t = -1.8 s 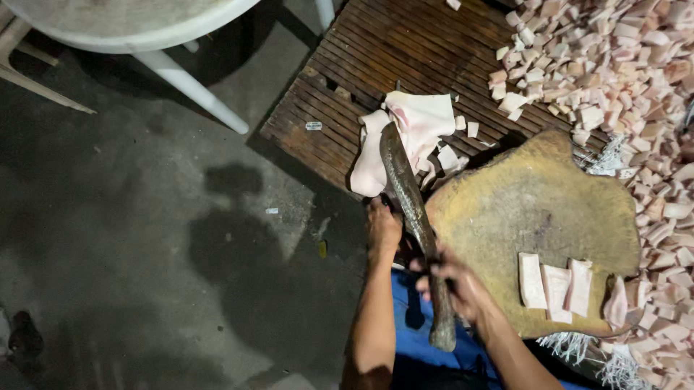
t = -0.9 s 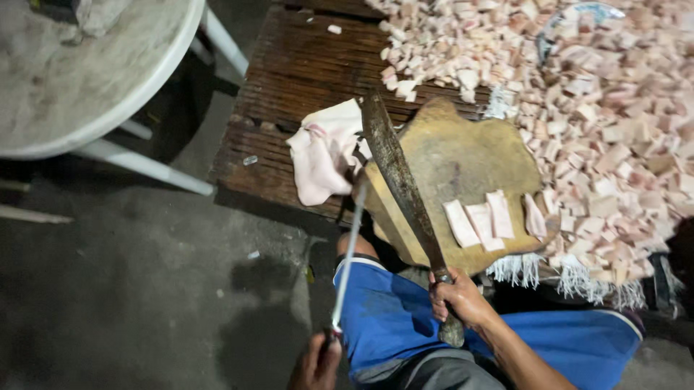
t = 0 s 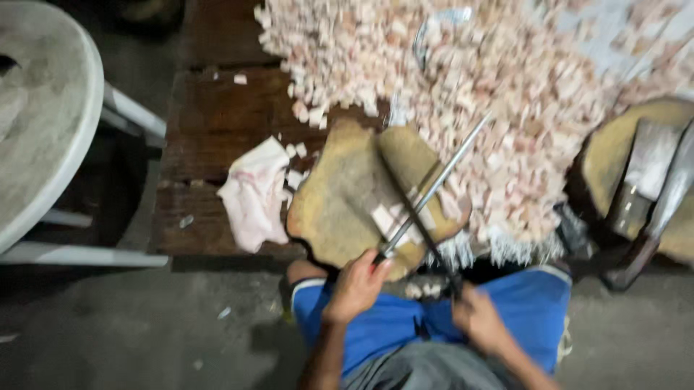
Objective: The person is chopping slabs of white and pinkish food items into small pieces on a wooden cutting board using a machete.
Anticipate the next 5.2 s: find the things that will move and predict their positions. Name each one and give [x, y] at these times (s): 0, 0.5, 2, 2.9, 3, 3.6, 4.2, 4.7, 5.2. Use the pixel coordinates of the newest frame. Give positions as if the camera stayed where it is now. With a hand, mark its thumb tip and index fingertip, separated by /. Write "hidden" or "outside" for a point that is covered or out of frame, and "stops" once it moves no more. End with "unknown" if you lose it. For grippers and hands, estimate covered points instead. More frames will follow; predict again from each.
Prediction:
long dark machete: [418, 222] [405, 257] [532, 134] [539, 139] [563, 126] [443, 232] [527, 164] [495, 170] [502, 140]
honing steel with red and black handle: [423, 203] [424, 215] [441, 240] [454, 231] [485, 232] [434, 198] [443, 228] [451, 216] [452, 223]
left hand: [390, 262]/[382, 259] [393, 275]/[389, 273] [401, 288]/[399, 280] [406, 296]/[403, 291] [418, 288]/[417, 281] [394, 277]/[394, 274] [396, 288]/[395, 282] [401, 278]/[396, 272] [401, 281]/[398, 275]
right hand: [454, 308]/[448, 291] [450, 324]/[452, 316] [486, 259]/[484, 259] [518, 244]/[521, 235] [500, 248]/[501, 241] [467, 296]/[467, 294] [528, 244]/[534, 237] [473, 271]/[477, 265] [474, 261]/[477, 264]

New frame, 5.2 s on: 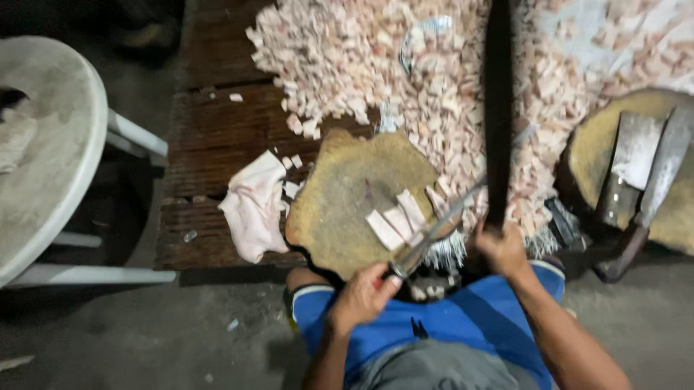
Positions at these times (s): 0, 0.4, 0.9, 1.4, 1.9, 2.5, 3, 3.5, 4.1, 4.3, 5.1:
long dark machete: [498, 135] [368, 245] [431, 209] [492, 174] [449, 219] [469, 211] [507, 170] [496, 171] [497, 172] [440, 220] [465, 214]
honing steel with red and black handle: [445, 217] [412, 213] [353, 204] [339, 169] stops
pale pork skin strip: [412, 210] [412, 210] [412, 210] [412, 210] [411, 216] [438, 210] [436, 209] [430, 212] [428, 212] [428, 216] hidden
pale pork skin strip: [400, 224] [400, 224] [400, 224] [400, 224] [400, 224] [400, 224] [400, 224] [400, 224] [400, 224] [400, 224] [415, 225]
left hand: [395, 275]/[394, 269] [386, 276]/[381, 285] [349, 248]/[344, 253] [369, 212]/[351, 198] [409, 208]/[402, 196] [425, 217]/[423, 210] [420, 219]/[417, 213] [421, 217]/[418, 211] [425, 219]/[419, 212] [417, 224]/[415, 215] [408, 222]/[402, 215]
right hand: [472, 256]/[475, 259] [440, 292]/[446, 283] [512, 291]/[517, 280] [500, 249]/[505, 246] [459, 264]/[454, 258] [485, 261]/[491, 239] [509, 262]/[520, 234] [506, 261]/[517, 231] [509, 264]/[519, 235] [485, 280]/[479, 246] [490, 267]/[493, 239]

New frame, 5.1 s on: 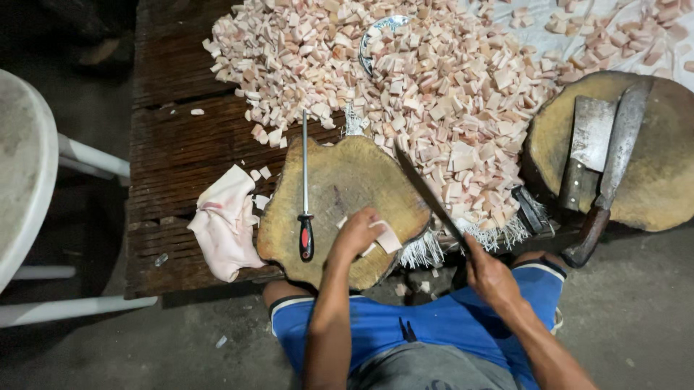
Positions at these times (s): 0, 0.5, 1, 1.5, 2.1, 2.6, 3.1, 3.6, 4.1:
long dark machete: [439, 211] [443, 210] [444, 204] [471, 173] [456, 195] [435, 224] [456, 207] [451, 199] [437, 218]
pale pork skin strip: [385, 236] [408, 218] [407, 218] [406, 211] [399, 220] [408, 217] hidden hidden hidden
pale pork skin strip: [356, 237] [356, 237] [356, 237] [356, 237] [356, 237] [358, 241] [379, 232] [409, 215] [402, 220]
left hand: [383, 226]/[376, 220] [397, 222]/[394, 214] [391, 225]/[390, 219] [390, 219]/[388, 213] [391, 222]/[385, 217] [345, 228]/[346, 205] [377, 227]/[374, 216] [394, 227]/[391, 219] [391, 227]/[389, 218]
right hand: [469, 262]/[469, 234] [467, 259]/[470, 229] [475, 269]/[473, 236] [485, 260]/[491, 233] [474, 272]/[474, 243] [476, 286]/[470, 251] [485, 256]/[482, 224] [482, 264]/[484, 229] [474, 272]/[466, 237]

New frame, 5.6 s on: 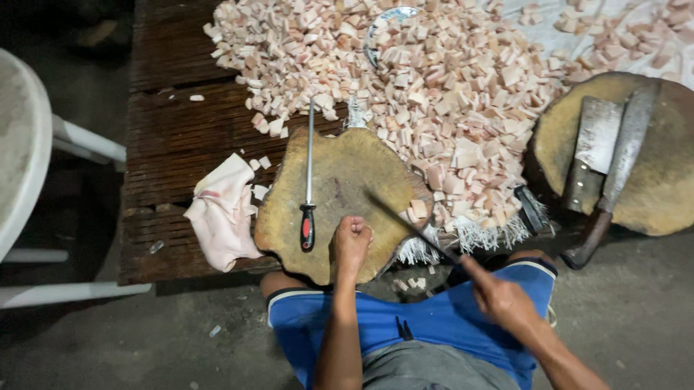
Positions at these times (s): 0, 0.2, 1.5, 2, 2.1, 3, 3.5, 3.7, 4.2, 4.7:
long dark machete: [423, 236] [460, 183] [421, 201] [496, 209] [515, 209] [482, 208] [464, 211] [448, 214] [449, 224] [425, 236]
large pork skin slab with pink spot: [221, 226] [221, 226] [364, 188] [417, 161] [430, 155] [425, 195] [390, 187] [390, 183] [398, 186] [390, 209]
left hand: [367, 227]/[361, 220] [349, 221]/[342, 214] [370, 193]/[363, 185] [425, 162]/[414, 143] [429, 166]/[425, 142] [409, 188]/[389, 180] [387, 195]/[345, 187] [387, 206]/[356, 208] [399, 194]/[366, 198] [384, 231]/[352, 217]
right hand: [480, 287]/[470, 253] [485, 245]/[481, 215] [436, 243]/[440, 214] [503, 256]/[514, 226] [515, 255]/[528, 224] [485, 243]/[496, 219] [482, 262]/[489, 236] [481, 273]/[487, 241] [485, 278]/[484, 243] [473, 294]/[466, 256]

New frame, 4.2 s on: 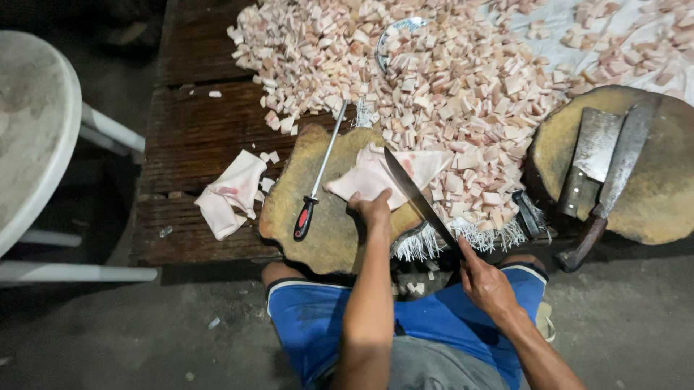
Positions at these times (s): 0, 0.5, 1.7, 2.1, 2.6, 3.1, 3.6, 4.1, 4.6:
long dark machete: [432, 217] [409, 227] [390, 220] [397, 208] [406, 191] [396, 224] [458, 223] [473, 234] [472, 242]
large pork skin slab with pink spot: [385, 178] [375, 197] [376, 210] [377, 207] [388, 191] [397, 196] [397, 196] [406, 193] [361, 220]
squarish white pork skin piece: hidden hidden hidden hidden [346, 223] [334, 238] [338, 231] [315, 228] [315, 228]
left hand: [388, 188]/[357, 191] [371, 222]/[341, 207] [369, 239]/[345, 225] [369, 240]/[345, 226] [353, 245]/[334, 228] [333, 255]/[324, 230] [323, 222]/[321, 203] [379, 208]/[378, 196] [378, 196]/[392, 190]
right hand: [463, 269]/[463, 236] [452, 284]/[445, 247] [437, 272]/[422, 235] [448, 261]/[437, 231] [450, 260]/[444, 225] [440, 275]/[430, 240] [474, 271]/[480, 244] [482, 282]/[491, 257] [483, 288]/[490, 263]

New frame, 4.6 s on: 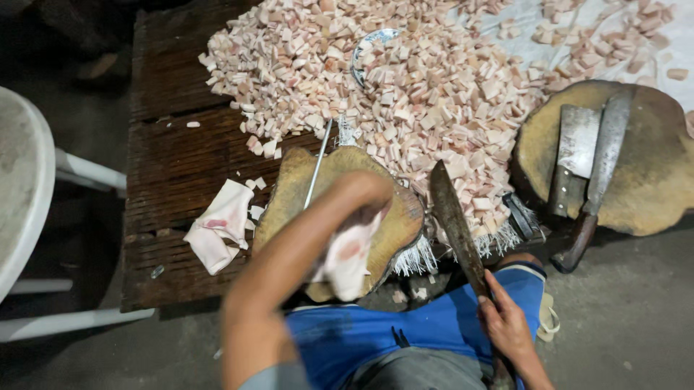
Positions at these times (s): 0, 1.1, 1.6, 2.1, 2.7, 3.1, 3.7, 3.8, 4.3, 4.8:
long dark machete: [466, 255] [403, 235] [395, 226] [426, 228] [447, 235] [429, 220] [433, 216] [440, 210] [422, 219] [409, 231]
large pork skin slab with pink spot: [350, 251] [361, 250] [361, 247] [330, 240] stops
small pinkish pork skin offcut: hidden hidden hidden [379, 213] [409, 214] [401, 214] [398, 217] [398, 217] [394, 217] [392, 218]
left hand: [366, 220]/[380, 212] [365, 235]/[353, 225] [367, 234]/[357, 227] [368, 218]/[368, 198] [410, 223]/[407, 211] [394, 227]/[396, 221] [385, 232]/[390, 226] [385, 231]/[389, 226] [386, 234]/[388, 231] [383, 235]/[384, 231]
right hand: [481, 302]/[486, 274] [442, 291]/[433, 253] [439, 279]/[433, 247] [454, 281]/[454, 249] [466, 282]/[469, 251] [461, 277]/[460, 243] [466, 278]/[462, 243] [471, 272]/[470, 239] [453, 279]/[448, 244] [456, 289]/[442, 254]

